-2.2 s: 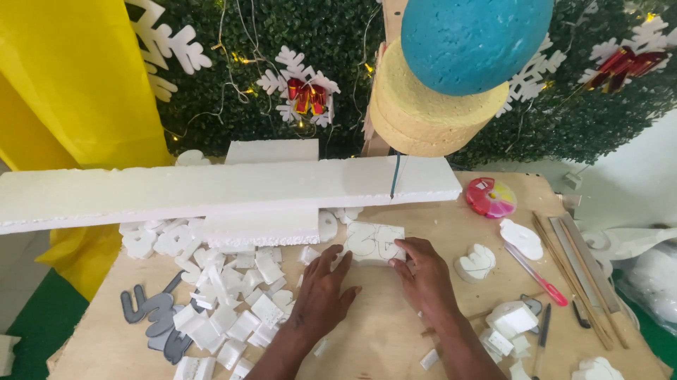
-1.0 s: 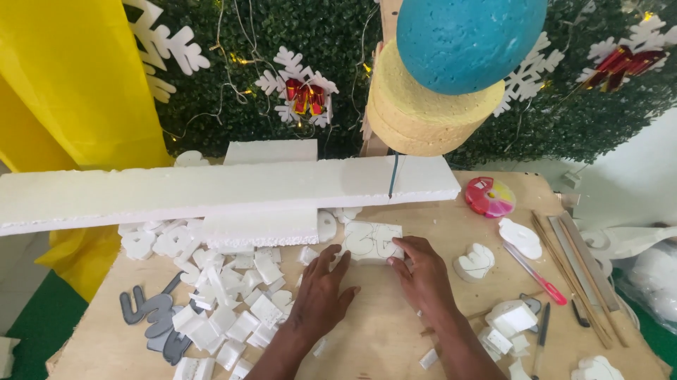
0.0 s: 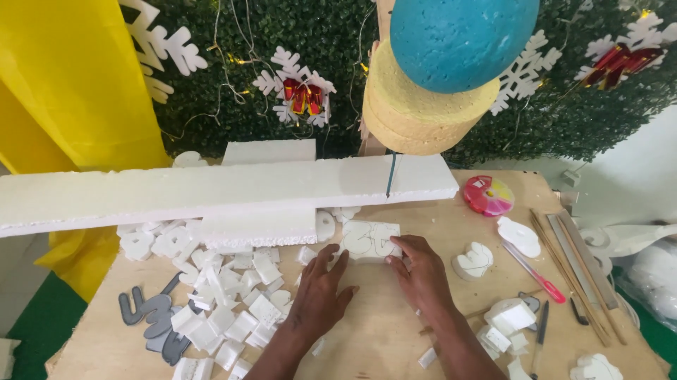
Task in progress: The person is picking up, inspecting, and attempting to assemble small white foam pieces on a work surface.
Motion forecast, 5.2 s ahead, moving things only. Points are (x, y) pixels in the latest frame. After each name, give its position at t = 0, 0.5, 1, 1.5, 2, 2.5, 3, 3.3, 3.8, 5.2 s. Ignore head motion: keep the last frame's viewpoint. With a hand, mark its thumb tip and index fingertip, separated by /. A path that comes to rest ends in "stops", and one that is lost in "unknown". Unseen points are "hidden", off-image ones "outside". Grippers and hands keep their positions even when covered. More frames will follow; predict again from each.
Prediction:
right hand: (391, 256)/(391, 237) (391, 256)/(391, 237) (387, 259)/(392, 236) (381, 261)/(392, 242) (383, 260)/(394, 241) (381, 259)/(395, 242) (380, 258)/(395, 241) (380, 258)/(396, 240) (379, 258)/(398, 240) (379, 257)/(403, 243)

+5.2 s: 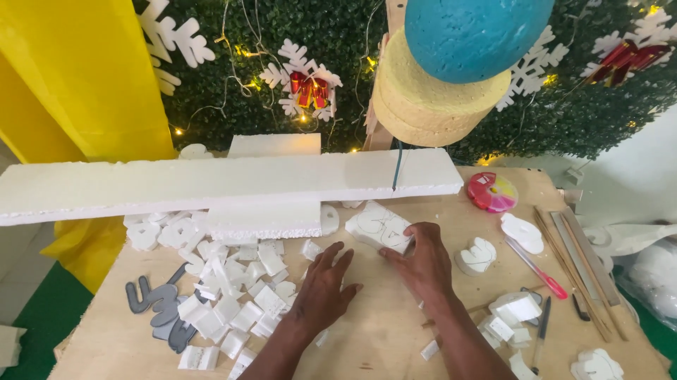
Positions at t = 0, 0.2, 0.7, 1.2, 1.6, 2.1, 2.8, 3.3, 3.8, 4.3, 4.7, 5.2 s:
white foam block with drawn outlines: (380, 228) (381, 228) (383, 228) (384, 228) (385, 227) (387, 227) (389, 228) (390, 228) (401, 238) (400, 239) (399, 238) (398, 245)
left hand: (357, 286)/(350, 251) (358, 287)/(350, 251) (357, 287)/(350, 252) (357, 286)/(350, 252) (357, 288)/(353, 253) (361, 296)/(360, 258) (376, 313)/(371, 272) (373, 302)/(372, 271) (365, 286)/(360, 255) (360, 249)/(359, 217) (357, 237)/(354, 220) (344, 247)/(347, 243)
right hand: (383, 251)/(407, 238) (382, 251)/(407, 238) (384, 253)/(409, 241) (383, 252)/(411, 242) (382, 252)/(412, 242) (381, 252)/(413, 242) (382, 251)/(420, 230) (384, 249)/(419, 230) (385, 249)/(419, 229) (385, 250)/(419, 226) (386, 253)/(417, 227) (385, 262)/(414, 232)

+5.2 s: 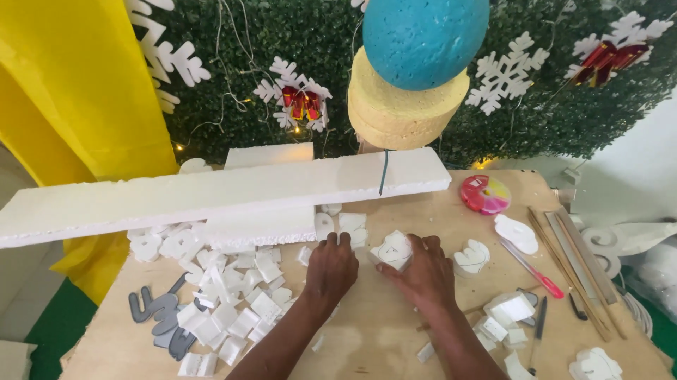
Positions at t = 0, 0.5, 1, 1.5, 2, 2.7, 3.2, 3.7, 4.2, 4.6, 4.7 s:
white foam block with drawn outlines: (392, 250) (392, 262) (380, 280) (376, 284) (371, 288) (365, 296) (356, 270) (341, 252) (354, 263) (364, 258) (365, 258)
white foam piece with a 3-shaped outline: (352, 229) (347, 251) (338, 272) (370, 285) (413, 256) (402, 284) (391, 300) (377, 332) stops
left hand: (340, 254)/(343, 250) (326, 278)/(329, 260) (318, 296)/(318, 265) (352, 311)/(354, 275) (372, 312)/(365, 267) (358, 318)/(363, 283) (350, 295)/(351, 258) (344, 275)/(320, 234) (355, 285)/(337, 241) (341, 285)/(335, 243) (341, 285)/(334, 241)
right hand: (380, 267)/(407, 237) (386, 281)/(402, 243) (377, 308)/(385, 252) (394, 275)/(387, 256) (428, 245)/(430, 234) (406, 264)/(397, 256) (388, 272)/(383, 263) (374, 294)/(366, 278) (372, 284)/(374, 250) (384, 270)/(380, 245) (387, 269)/(384, 248)

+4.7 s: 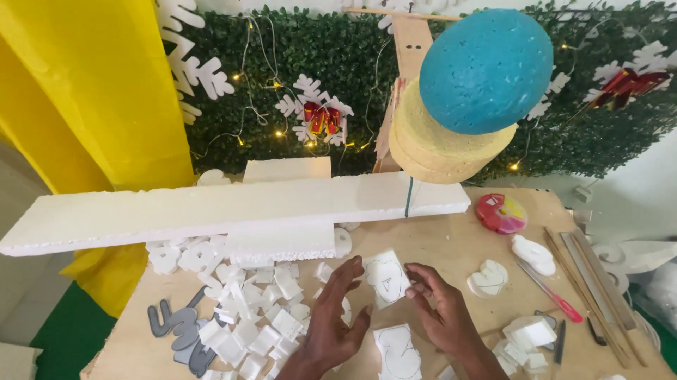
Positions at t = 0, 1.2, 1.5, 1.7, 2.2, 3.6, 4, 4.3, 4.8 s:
left hand: (366, 307)/(360, 264) (373, 298)/(364, 282) (376, 300)/(362, 278) (383, 306)/(366, 274) (380, 310)/(367, 272) (367, 300)/(376, 286) (373, 296)/(377, 282) (369, 295)/(378, 278) (368, 299)/(377, 279)
right hand: (408, 290)/(404, 268) (422, 294)/(406, 267) (397, 307)/(404, 263) (403, 301)/(396, 272) (406, 297)/(404, 283) (401, 305)/(403, 291) (400, 304)/(400, 285) stops

